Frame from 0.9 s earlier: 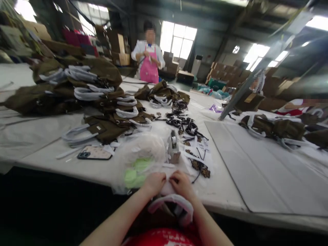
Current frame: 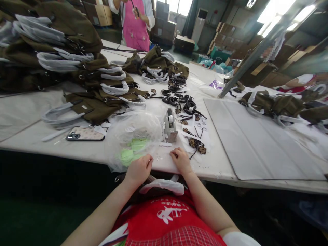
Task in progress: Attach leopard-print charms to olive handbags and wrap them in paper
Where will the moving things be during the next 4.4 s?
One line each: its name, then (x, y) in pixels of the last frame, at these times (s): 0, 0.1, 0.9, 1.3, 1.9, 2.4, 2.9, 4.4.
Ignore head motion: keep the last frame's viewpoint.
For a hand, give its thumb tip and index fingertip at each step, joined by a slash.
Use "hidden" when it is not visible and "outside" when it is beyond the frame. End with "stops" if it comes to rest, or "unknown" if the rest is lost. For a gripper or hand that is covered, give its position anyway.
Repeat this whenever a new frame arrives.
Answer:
olive handbag with wrapped handles: (156, 186) (156, 186) (156, 186) (156, 186) (136, 191) (138, 191) (137, 192) (132, 194)
left hand: (151, 161)/(151, 163) (144, 165)/(144, 165) (139, 173)/(140, 173) (140, 173)/(141, 173) (133, 191)/(133, 184) (137, 189)/(140, 189) (134, 185)/(137, 188) (130, 189)/(133, 190)
right hand: (172, 154)/(171, 154) (177, 151)/(175, 151) (160, 146)/(157, 149) (160, 148)/(157, 147) (148, 176)/(144, 181) (145, 179)/(142, 183) (145, 182)/(142, 187) (141, 189)/(140, 196)

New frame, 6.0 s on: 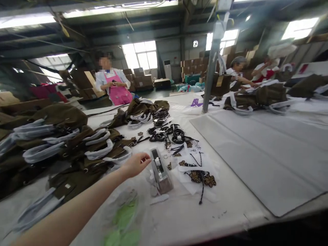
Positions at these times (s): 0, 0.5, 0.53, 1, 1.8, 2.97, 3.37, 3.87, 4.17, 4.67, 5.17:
coiled black strap: (157, 137) (158, 136) (158, 136) (149, 147) (157, 218) (156, 232) stops
left hand: (151, 159)/(150, 162) (166, 142)/(164, 139) (166, 141)/(164, 139) (147, 157)/(150, 155) (121, 238)/(132, 226) outside outside outside outside outside outside

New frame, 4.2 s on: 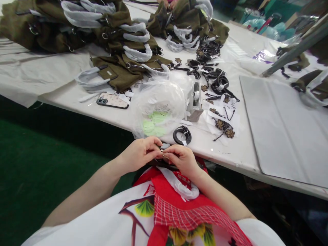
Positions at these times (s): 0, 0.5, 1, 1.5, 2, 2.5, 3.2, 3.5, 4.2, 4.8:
olive handbag with wrapped handles: (159, 163) (160, 162) (161, 163) (164, 163) (170, 159) (164, 161) (164, 159) (166, 164) (170, 167) (169, 164)
left hand: (161, 153)/(161, 151) (161, 152)/(162, 150) (162, 153)/(163, 150) (163, 153)/(164, 154) (163, 157)/(163, 151) (162, 151)/(158, 153) (163, 161)/(161, 155) (168, 170)/(161, 161) (169, 171)/(166, 163) (165, 161)/(168, 158)
right hand: (165, 155)/(162, 155) (163, 156)/(160, 156) (163, 157)/(160, 157) (162, 156)/(161, 160) (186, 146)/(181, 141) (170, 155)/(168, 150) (168, 166)/(167, 168) (171, 171)/(167, 172) (181, 169)/(178, 170) (177, 167)/(175, 166)

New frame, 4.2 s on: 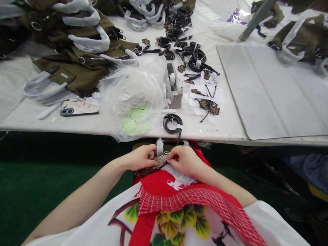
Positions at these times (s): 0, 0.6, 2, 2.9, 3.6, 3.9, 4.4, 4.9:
olive handbag with wrapped handles: (160, 161) (158, 158) (157, 161) (157, 160) (156, 158) (153, 158) (155, 161) (155, 164)
left hand: (159, 165)/(156, 158) (152, 157)/(156, 153) (154, 161)/(155, 156) (159, 155)/(154, 155) (152, 146)/(148, 150) (148, 145)/(144, 149) (160, 152)/(158, 152) (159, 156)/(159, 155)
right hand: (171, 160)/(168, 161) (168, 159)/(165, 159) (166, 160)/(162, 161) (171, 155)/(168, 156) (159, 168)/(157, 166) (158, 171)/(157, 168) (167, 160)/(170, 159) (168, 159)/(168, 160)

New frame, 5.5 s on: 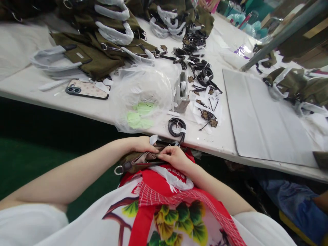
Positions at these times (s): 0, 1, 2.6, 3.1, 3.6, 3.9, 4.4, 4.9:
olive handbag with wrapped handles: (146, 160) (148, 157) (138, 153) (139, 153) (139, 145) (143, 144) (153, 146) (161, 147)
leopard-print charm with braided cord: (207, 116) (207, 116) (207, 116) (207, 116) (207, 116) (207, 116) (207, 115) (226, 119)
left hand: (157, 154)/(158, 151) (160, 153)/(163, 149) (150, 140)/(149, 140) (143, 139)/(143, 139) unknown
right hand: (159, 156)/(159, 159) (181, 136)/(176, 131) (151, 157)/(149, 152) (175, 155)/(173, 144) (182, 123)/(182, 128) (184, 122)/(183, 125) (204, 118)/(203, 119) (261, 109)/(244, 116)

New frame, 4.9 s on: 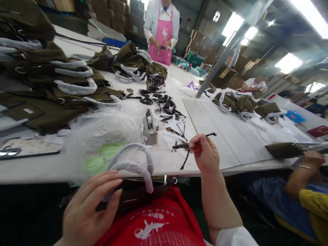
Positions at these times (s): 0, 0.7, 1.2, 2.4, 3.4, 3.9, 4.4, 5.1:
olive handbag with wrapped handles: (131, 196) (104, 200) (104, 200) (104, 200) (125, 196) (125, 199) (136, 186) (130, 194)
leopard-print charm with braided cord: (186, 146) (170, 170) (170, 180) (185, 200) (150, 203) (140, 214) (140, 211) (144, 203)
left hand: (112, 195)/(118, 181) (156, 181)/(153, 176) (165, 182)/(163, 176) (173, 187)/(173, 195) (138, 176)/(141, 179) (149, 187)/(133, 199) (141, 196)/(130, 203) (134, 187)/(125, 193)
right hand: (202, 136)/(195, 143) (191, 153)/(188, 157) (176, 182)/(172, 177) (181, 185)/(175, 195) (146, 191)/(143, 198) (141, 201)/(137, 206) (146, 195)/(145, 199) (151, 186)/(145, 191)

